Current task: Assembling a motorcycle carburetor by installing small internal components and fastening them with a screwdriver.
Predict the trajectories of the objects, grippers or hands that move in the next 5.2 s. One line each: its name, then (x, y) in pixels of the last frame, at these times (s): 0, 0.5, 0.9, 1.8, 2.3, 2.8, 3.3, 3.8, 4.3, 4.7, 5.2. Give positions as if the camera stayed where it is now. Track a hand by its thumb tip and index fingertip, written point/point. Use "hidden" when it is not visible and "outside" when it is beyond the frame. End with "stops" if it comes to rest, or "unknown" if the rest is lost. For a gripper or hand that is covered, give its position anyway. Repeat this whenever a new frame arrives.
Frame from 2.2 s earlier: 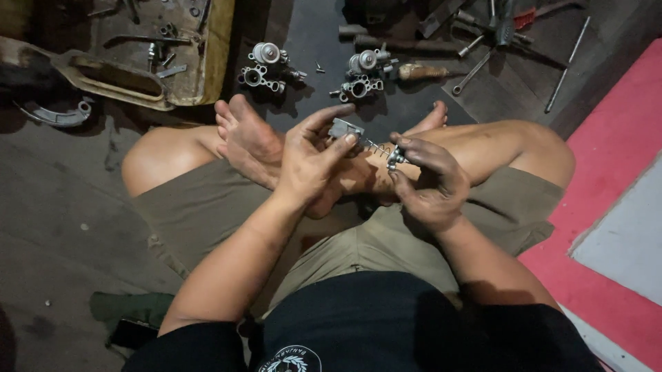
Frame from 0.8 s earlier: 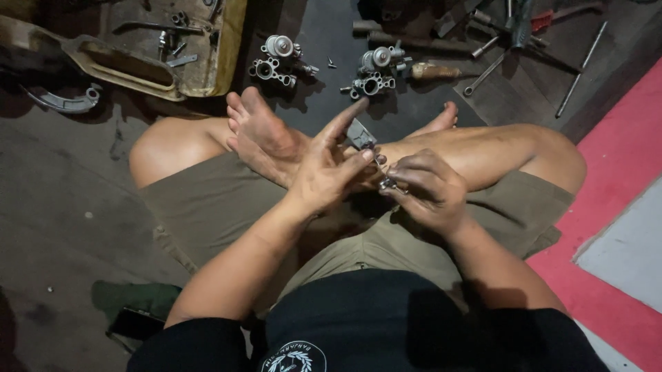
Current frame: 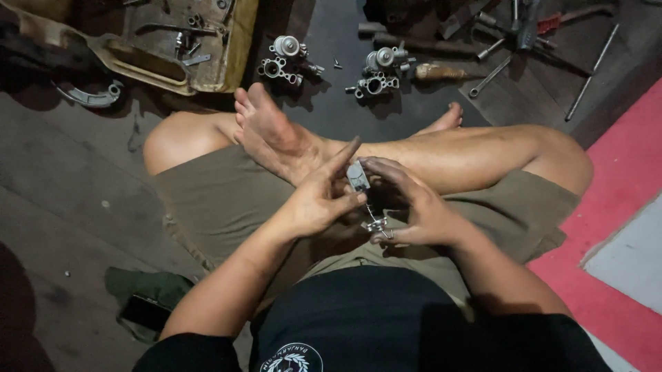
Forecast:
throttle slide with spring and cap: (366, 199) (381, 196) (392, 187) (440, 166) (462, 197) (403, 225) (402, 210) (402, 211) (407, 201) (409, 190) (407, 182)
grey metal carburetor body: (380, 73) (380, 73) (380, 73) (391, 76) (393, 99) (384, 132) (390, 140) (396, 148) (396, 148) (395, 145) (387, 142)
left hand: (362, 202)/(356, 140) (374, 196)/(362, 122) (376, 185)/(378, 126) (371, 98)/(379, 54) (383, 129)/(390, 69) (354, 122)/(373, 108) (370, 127)/(381, 119) (380, 136)/(390, 127) (381, 137)/(389, 128) (376, 135)/(381, 137) (362, 133)/(372, 141)
right hand: (370, 241)/(366, 167) (383, 244)/(374, 173) (395, 241)/(386, 165) (450, 215)/(439, 144) (488, 256)/(449, 164) (451, 280)/(395, 203) (443, 259)/(393, 191) (445, 255)/(393, 192) (457, 239)/(405, 189) (438, 214)/(415, 173) (420, 187)/(418, 161)

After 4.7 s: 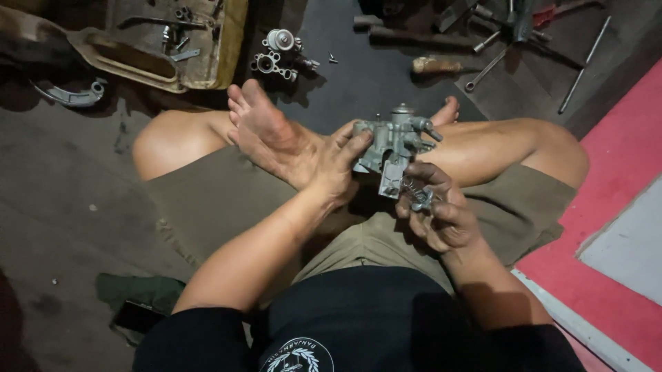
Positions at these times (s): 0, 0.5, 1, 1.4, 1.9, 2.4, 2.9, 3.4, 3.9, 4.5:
throttle slide with spring and cap: (405, 186) (403, 178) (391, 166) (387, 173) (383, 174) (378, 169) (373, 183) (421, 195) (422, 190) (417, 185)
grey metal carburetor body: (391, 141) (383, 137) (370, 119) (375, 122) (362, 120) (359, 114) (367, 125) (370, 136) (373, 138) (381, 142)
left hand: (372, 130)/(376, 132) (357, 128)/(367, 136) (337, 114)/(357, 121) (344, 124)/(366, 123) (329, 111)/(365, 117) (324, 110)/(363, 113) (335, 124)/(362, 116) (367, 154)/(352, 109) (370, 162)/(351, 111) (385, 169)/(362, 111)
right hand: (435, 209)/(410, 168) (416, 183)/(414, 156) (387, 175)/(386, 159) (366, 165)/(375, 158) (374, 177)/(375, 177) (394, 178)/(387, 153) (367, 192)/(377, 177) (418, 208)/(431, 188) (419, 197)/(429, 182) (402, 191)/(415, 173)

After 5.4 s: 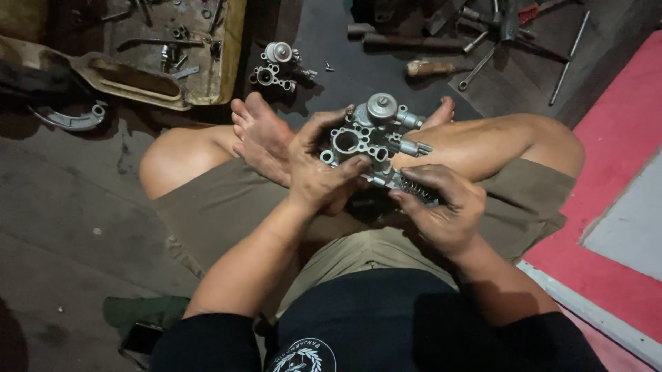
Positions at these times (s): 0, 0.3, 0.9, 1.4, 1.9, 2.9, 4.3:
throttle slide with spring and cap: (411, 187) (414, 193) (409, 197) (415, 192) (413, 197) (399, 178) (388, 166)
grey metal carburetor body: (372, 137) (379, 141) (372, 141) (374, 134) (363, 122) (356, 118) (353, 114)
left hand: (372, 162)/(350, 114) (373, 163)/(358, 119) (352, 170)/(351, 105) (335, 136)/(360, 110) (316, 122)/(360, 124) (308, 121)/(357, 122) (320, 140)/(299, 85)
right hand: (393, 191)/(405, 176) (397, 194)/(411, 180) (392, 200)/(408, 183) (394, 191)/(411, 174) (394, 191)/(396, 180) (384, 178)/(396, 161) (398, 139)/(395, 119)

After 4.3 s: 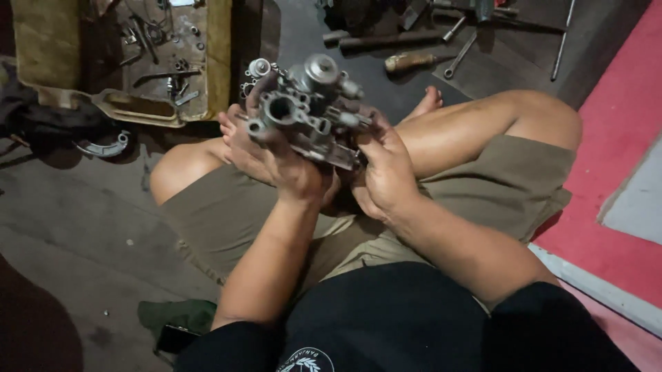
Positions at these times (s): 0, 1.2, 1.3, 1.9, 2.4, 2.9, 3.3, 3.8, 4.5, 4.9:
throttle slide with spring and cap: (350, 157) (328, 171) (330, 172) (336, 181) (330, 174) (332, 181) (336, 172) (341, 180) stops
grey metal carburetor body: (306, 112) (287, 113) (288, 116) (291, 120) (297, 119) (298, 119) (296, 121) (301, 123) (302, 128) (298, 128)
left hand: (271, 138)/(257, 93) (241, 129)/(241, 103) (237, 137)/(242, 103) (240, 139)/(250, 103) (236, 138)/(232, 125) (242, 136)/(247, 110) (237, 141)/(236, 129) (246, 139)/(235, 131) (264, 136)/(303, 118) (296, 141)/(270, 107)
right hand: (355, 130)/(350, 112) (345, 180)/(341, 164) (348, 183)/(346, 166) (342, 203)/(344, 172) (349, 209)/(343, 174) (373, 224)/(352, 184) (374, 206)/(364, 178) (382, 202)/(383, 181) (371, 209)/(361, 193) (373, 206)/(364, 188)

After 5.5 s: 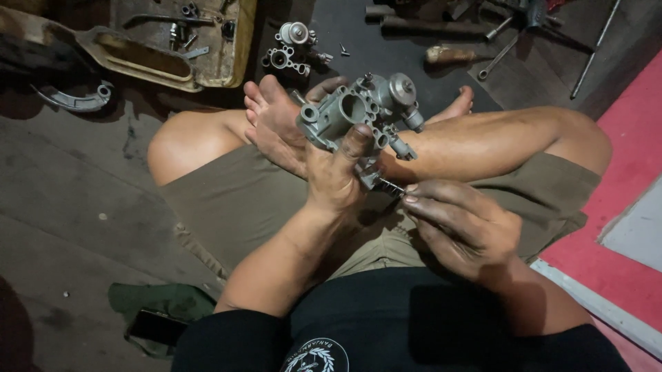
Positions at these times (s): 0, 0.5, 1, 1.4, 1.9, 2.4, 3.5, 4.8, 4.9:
left hand: (364, 129)/(341, 81) (367, 127)/(362, 107) (368, 120)/(369, 101) (366, 123)/(366, 111) (366, 116)/(361, 101) (344, 114)/(322, 98) (357, 124)/(362, 100) (354, 122)/(361, 100) (351, 121)/(365, 102)
right hand: (416, 222)/(409, 204) (409, 219)/(406, 203) (409, 219)/(404, 200) (410, 204)/(397, 193) (400, 214)/(403, 189) (396, 215)/(427, 165) (409, 217)/(406, 184) (396, 193)/(416, 163) (391, 194)/(424, 161)

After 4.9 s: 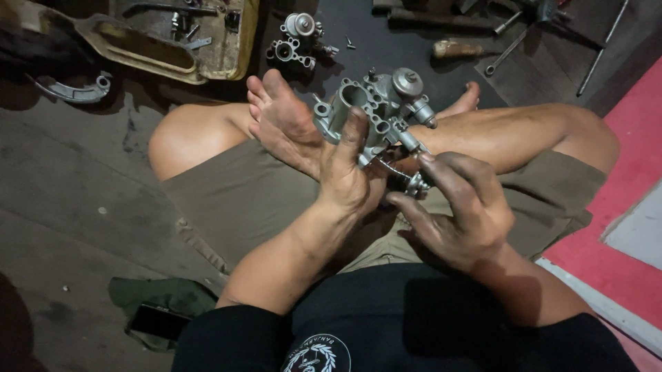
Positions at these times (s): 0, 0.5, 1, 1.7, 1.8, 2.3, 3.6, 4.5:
throttle slide with spring and cap: (394, 170) (393, 170) (396, 170) (412, 166) (411, 168) hidden hidden (396, 140)
grey metal carburetor body: (373, 114) (369, 109) (370, 109) (365, 122) (369, 131) (412, 142) (436, 128) (400, 92)
left hand: (352, 117)/(367, 98) (331, 117)/(372, 96) (332, 117)/(376, 101) (364, 162)/(343, 112) (390, 179)/(383, 155) (434, 196)/(396, 128) (447, 165)/(442, 104) (401, 128)/(380, 51)
right hand: (393, 192)/(428, 158) (395, 190)/(422, 165) (397, 194)/(426, 162) (419, 178)/(412, 151) (403, 176)/(398, 155) (399, 171)/(387, 144) (408, 129)/(393, 126) (424, 115)/(393, 116)

